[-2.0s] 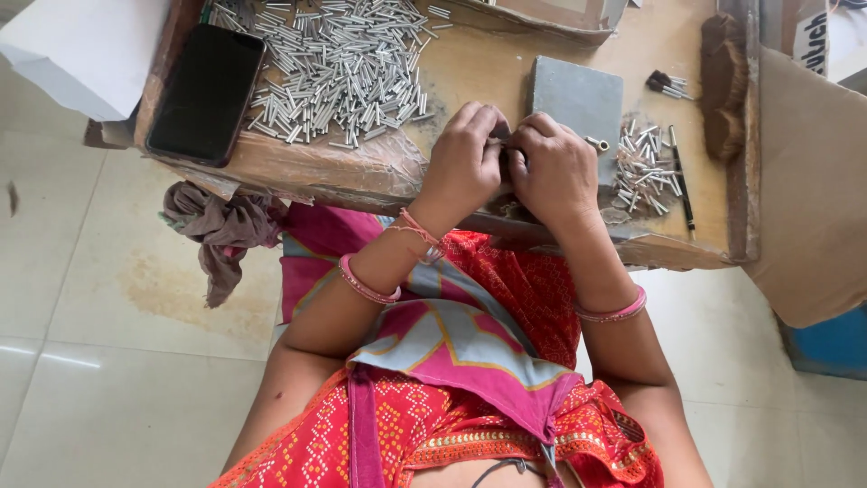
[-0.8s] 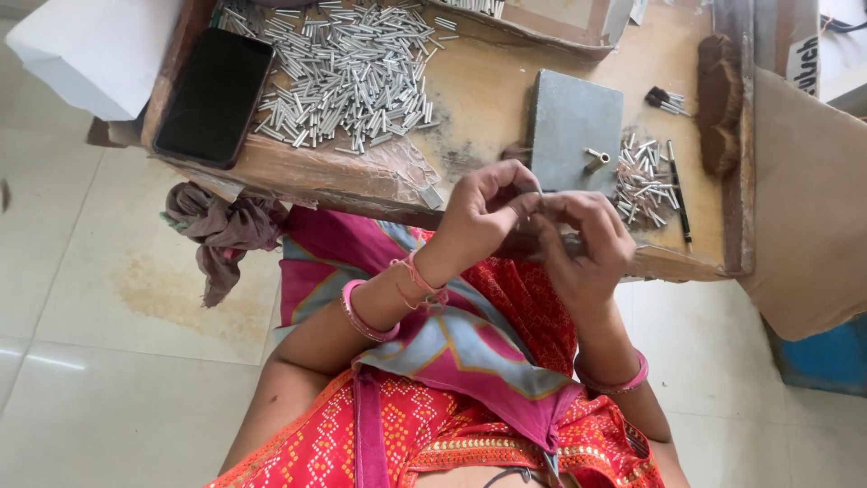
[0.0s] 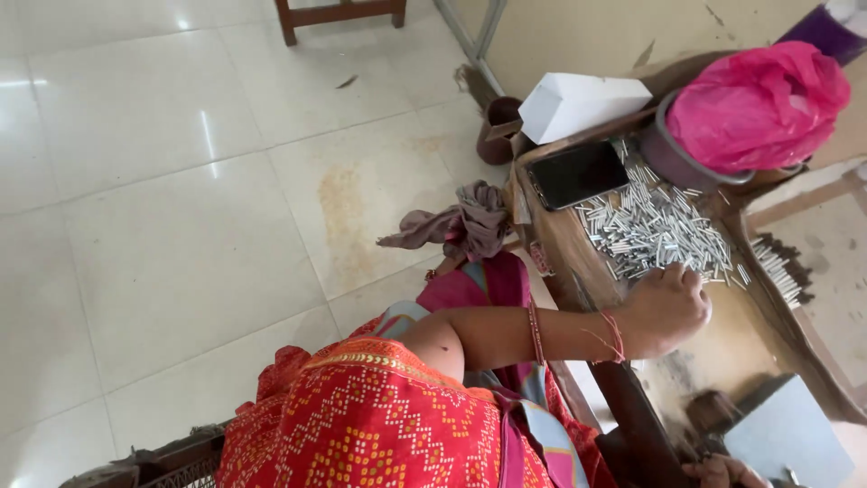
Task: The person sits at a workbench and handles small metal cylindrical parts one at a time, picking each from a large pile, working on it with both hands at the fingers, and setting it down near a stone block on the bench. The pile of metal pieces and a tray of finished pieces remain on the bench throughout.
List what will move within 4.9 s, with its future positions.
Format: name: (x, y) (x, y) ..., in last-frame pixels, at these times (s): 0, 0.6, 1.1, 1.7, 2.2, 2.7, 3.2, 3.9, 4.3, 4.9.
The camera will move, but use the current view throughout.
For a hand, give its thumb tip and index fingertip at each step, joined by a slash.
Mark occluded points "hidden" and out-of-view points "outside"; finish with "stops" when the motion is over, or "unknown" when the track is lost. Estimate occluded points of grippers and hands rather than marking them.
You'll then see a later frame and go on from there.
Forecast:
small silver metal tube: hidden hidden hidden (745, 477) outside outside outside outside outside outside
left hand: (672, 315)/(678, 299) (714, 447)/(737, 444) (757, 482)/(789, 479) (729, 476)/(738, 470) (725, 487)/(723, 474) outside/(730, 486) outside outside outside outside
right hand: (728, 459)/(729, 471) (744, 467)/(727, 470) outside/(749, 487) outside outside outside outside outside outside outside

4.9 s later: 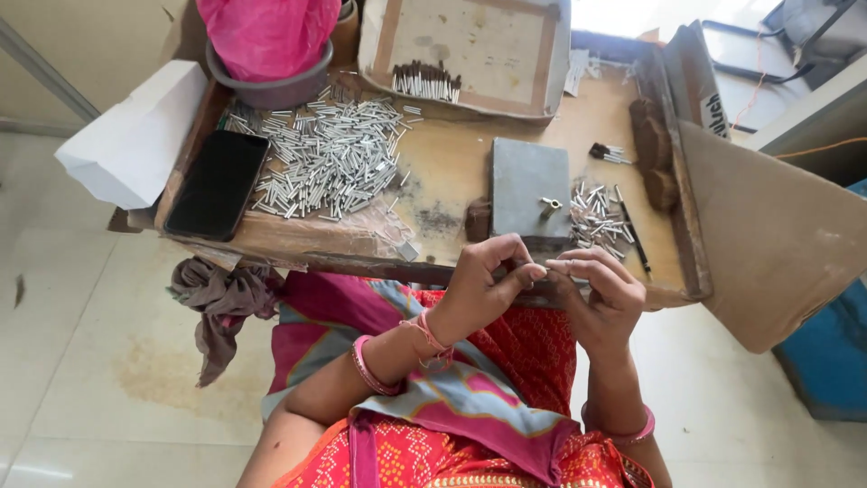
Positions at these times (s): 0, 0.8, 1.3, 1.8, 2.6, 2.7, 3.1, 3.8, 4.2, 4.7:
small silver metal tube: (546, 270) (520, 258) (596, 238) hidden hidden hidden hidden hidden hidden hidden
small tuft of brown bristles: hidden hidden hidden hidden (482, 223) (498, 239) (496, 259) (446, 229) (483, 257) (478, 271)
bundle of brown bristles: (478, 220) (478, 220) (472, 215) (474, 201) (468, 224) (480, 229) stops
left hand: (540, 269)/(525, 271) (524, 267)/(511, 275) (473, 213)/(471, 205) (467, 187)/(475, 187) (468, 231)/(469, 218) (481, 243)/(484, 217) (487, 259)/(492, 252) (435, 226)/(433, 226) (478, 261)/(475, 259) (385, 214)/(387, 203)
right hand: (550, 271)/(557, 260) (523, 276)/(528, 262) (588, 235)/(597, 227) (475, 238)/(472, 225) (501, 224)/(501, 219) (509, 238)/(506, 234) (503, 265)/(506, 250) (479, 250)/(479, 239) (485, 267)/(488, 255) (487, 268)/(486, 264)

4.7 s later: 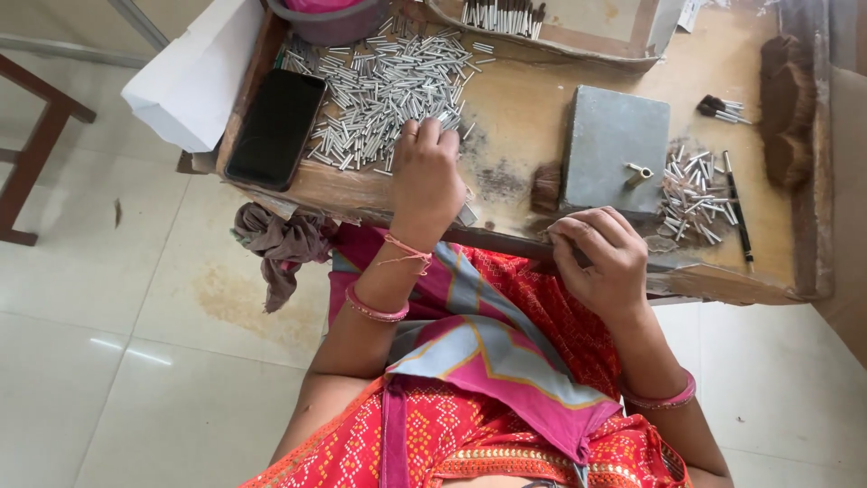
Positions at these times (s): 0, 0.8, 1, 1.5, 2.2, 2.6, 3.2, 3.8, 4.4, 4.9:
small silver metal tube: hidden hidden hidden (582, 243) (579, 240) (587, 244) (599, 253) (614, 251) (608, 209) hidden
small tuft of brown bristles: (547, 235) (571, 241) (577, 242) (593, 246) (589, 242) (606, 245) hidden hidden hidden hidden
bundle of brown bristles: (546, 187) (546, 187) (546, 187) (546, 187) (546, 187) (546, 187) (546, 187) (546, 187) (546, 187) (563, 196)
left hand: (448, 161)/(451, 148) (567, 238)/(581, 220) (565, 246)/(579, 229) (575, 248)/(564, 242) (575, 247)/(566, 241) (578, 247)/(571, 239) (590, 252)/(585, 248) (603, 246)/(597, 250) (602, 212)/(595, 217) (568, 223)/(573, 173)
right hand: (558, 232)/(558, 227) (593, 229)/(585, 227) (591, 249)/(580, 232) (612, 251)/(611, 244) (598, 251)/(599, 245) (601, 252)/(608, 222) (611, 256)/(614, 243) (629, 258)/(636, 252) (622, 224)/(627, 203) (678, 186)/(693, 177)

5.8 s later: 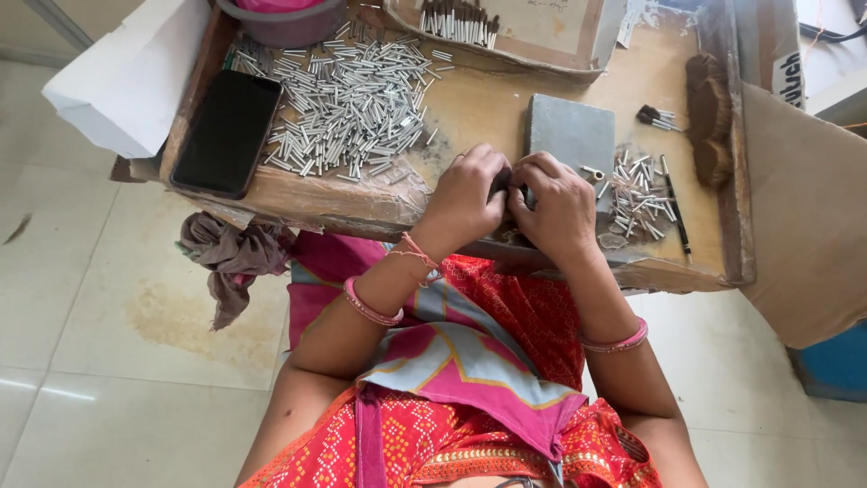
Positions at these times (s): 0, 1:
left hand: (499, 190)/(500, 176) (537, 224)/(531, 226)
right hand: (514, 190)/(515, 180) (538, 240)/(550, 216)

